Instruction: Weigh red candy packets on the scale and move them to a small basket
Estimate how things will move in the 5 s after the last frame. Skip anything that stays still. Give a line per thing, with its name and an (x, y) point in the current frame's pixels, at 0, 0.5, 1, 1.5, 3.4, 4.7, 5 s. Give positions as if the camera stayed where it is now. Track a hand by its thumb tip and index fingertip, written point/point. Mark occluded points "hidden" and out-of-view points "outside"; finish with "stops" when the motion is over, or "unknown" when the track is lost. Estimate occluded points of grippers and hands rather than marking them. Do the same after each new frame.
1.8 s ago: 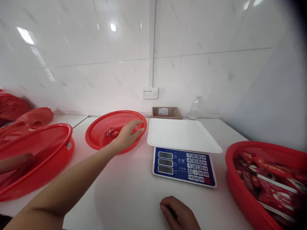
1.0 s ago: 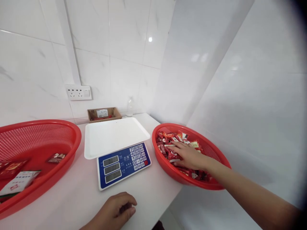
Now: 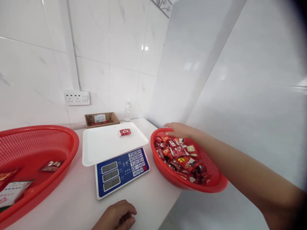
right hand: (167, 134)/(163, 128) (191, 142)/(185, 140) (184, 162)/(176, 141) unknown

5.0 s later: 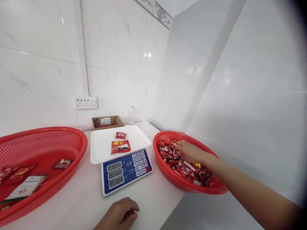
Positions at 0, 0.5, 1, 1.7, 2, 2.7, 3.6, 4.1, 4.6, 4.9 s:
small red KitKat packet: hidden hidden hidden (178, 143) (159, 132) (132, 141) (132, 141) (132, 140) stops
small red KitKat packet: hidden hidden hidden hidden hidden (146, 144) (135, 134) (124, 138) stops
left hand: (134, 215)/(139, 213) (134, 214)/(139, 213) (134, 215)/(139, 214) (134, 215)/(139, 214) (134, 217)/(140, 213) (136, 219)/(141, 213) (136, 221)/(141, 214) (136, 222)/(141, 213) (134, 217)/(140, 213) (133, 215)/(139, 213)
right hand: (183, 156)/(175, 151) (181, 155)/(179, 156) (178, 154)/(176, 154) (181, 138)/(182, 140) (163, 129)/(163, 130) (132, 136)/(136, 137) (132, 129)/(133, 127) (129, 138)/(127, 135) (161, 145)/(158, 145) (174, 170)/(162, 163)

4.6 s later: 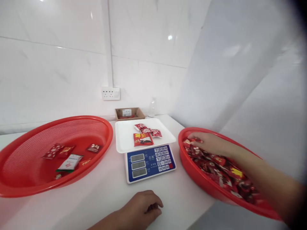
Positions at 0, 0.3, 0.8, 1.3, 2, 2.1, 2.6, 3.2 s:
right hand: (191, 143)/(187, 142) (206, 174)/(189, 163) (193, 162)/(185, 160) (221, 155)/(222, 159) (195, 161)/(184, 150) (193, 159)/(184, 154) (191, 133)/(189, 134) (147, 131)/(150, 124)

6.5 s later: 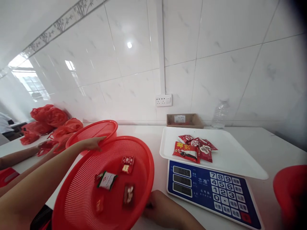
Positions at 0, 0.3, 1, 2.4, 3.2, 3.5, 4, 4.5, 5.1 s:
red and yellow snack packet: (187, 152) (187, 152) (187, 152) (178, 146) (143, 146) stops
red plastic basket: (106, 184) (93, 183) (37, 181) stops
red plastic basket: (92, 134) (92, 134) (125, 133) (132, 138) stops
right hand: (142, 212)/(136, 211) (143, 210)/(138, 211) (142, 209)/(137, 206) (142, 212)/(136, 203) (145, 214)/(136, 203) (145, 216)/(135, 204) (144, 213)/(136, 202) stops

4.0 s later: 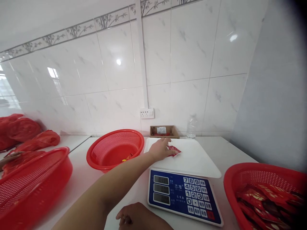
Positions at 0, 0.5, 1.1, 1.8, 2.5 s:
small red KitKat packet: (175, 151) (175, 151) (174, 151) (147, 150) (124, 149)
left hand: (178, 152)/(171, 141) (134, 137)/(133, 132) (179, 156)/(176, 145) (135, 142)/(139, 137) (137, 179)/(142, 179)
right hand: outside/(116, 222) outside/(116, 222) outside/(116, 221) (121, 229)/(114, 224) (121, 225)/(115, 226)

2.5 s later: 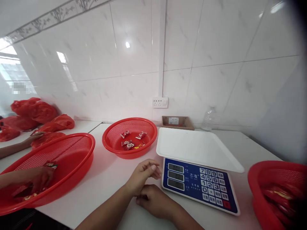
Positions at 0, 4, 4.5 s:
right hand: (140, 201)/(133, 201) outside/(291, 194) (302, 210)/(296, 210)

